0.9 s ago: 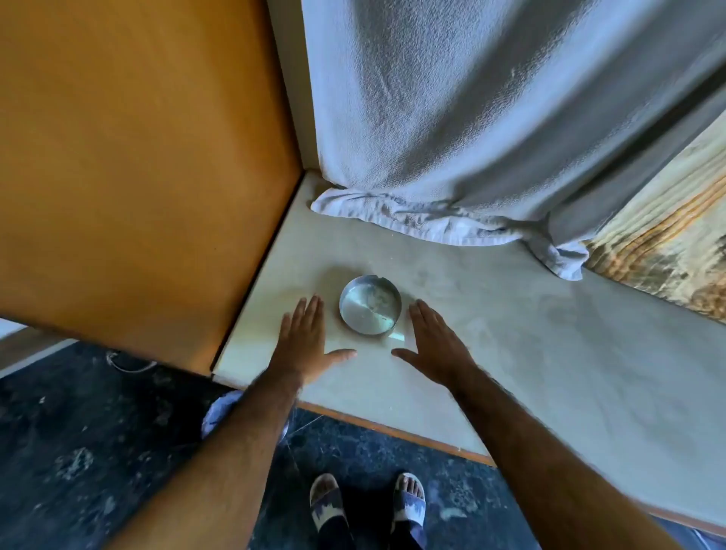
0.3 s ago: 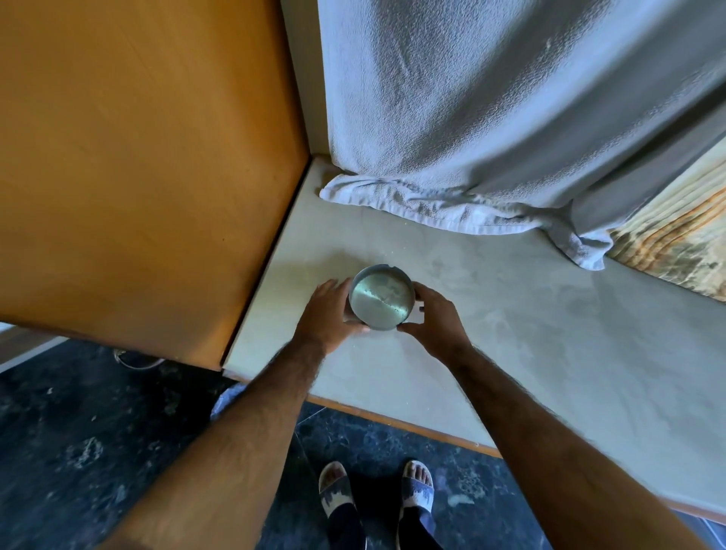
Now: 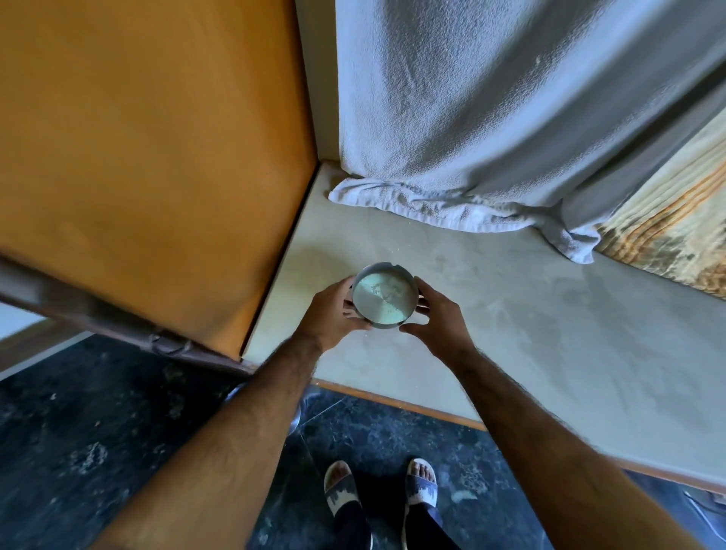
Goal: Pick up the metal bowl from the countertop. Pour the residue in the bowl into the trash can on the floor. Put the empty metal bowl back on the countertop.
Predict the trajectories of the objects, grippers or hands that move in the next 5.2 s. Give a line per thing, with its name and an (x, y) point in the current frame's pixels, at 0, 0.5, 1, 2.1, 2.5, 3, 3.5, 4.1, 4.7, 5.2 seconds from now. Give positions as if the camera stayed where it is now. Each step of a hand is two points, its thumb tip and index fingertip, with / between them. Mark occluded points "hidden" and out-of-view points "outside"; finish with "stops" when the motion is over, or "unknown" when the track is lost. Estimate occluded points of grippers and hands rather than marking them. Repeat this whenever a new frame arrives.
round metal bowl: (383, 295) (359, 348) (246, 427) (214, 410) (237, 414) (232, 409) (235, 422) (234, 429) (217, 442) (182, 450)
left hand: (373, 331)/(362, 280) (346, 393)/(329, 326) (239, 487)/(208, 406) (203, 430)/(196, 410) (228, 415)/(225, 424) (220, 409)/(219, 417) (224, 419)/(224, 426) (219, 444)/(214, 428) (197, 452)/(195, 447) (155, 457)/(156, 444)
right hand: (399, 333)/(412, 280) (390, 373)/(395, 317) (302, 438)/(284, 385) (235, 420)/(240, 400) (251, 405)/(259, 413) (249, 403)/(252, 407) (249, 417)/(253, 420) (250, 408)/(253, 419) (238, 435)/(237, 422) (208, 444)/(208, 430)

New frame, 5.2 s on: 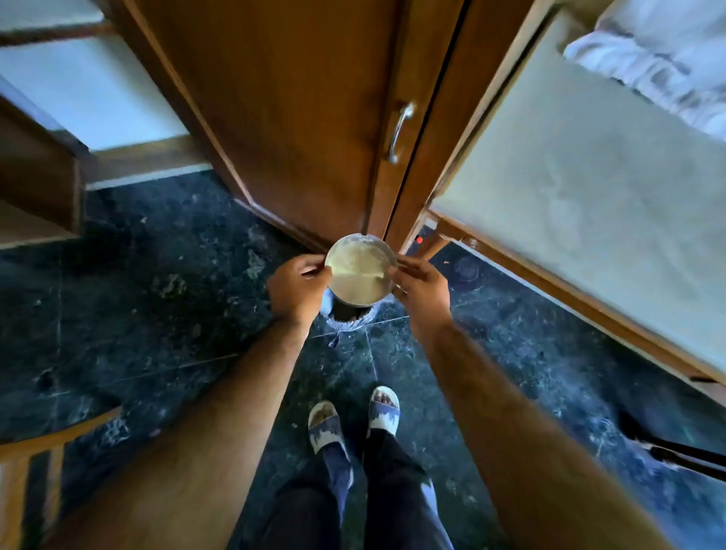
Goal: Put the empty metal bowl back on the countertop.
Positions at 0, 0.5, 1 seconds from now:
round metal bowl: (361, 270) (503, 219) (664, 185)
left hand: (328, 268)/(326, 258) (454, 215)/(459, 203) (628, 175)/(621, 167)
right hand: (385, 274)/(389, 260) (546, 230)/(549, 215) (705, 201)/(705, 184)

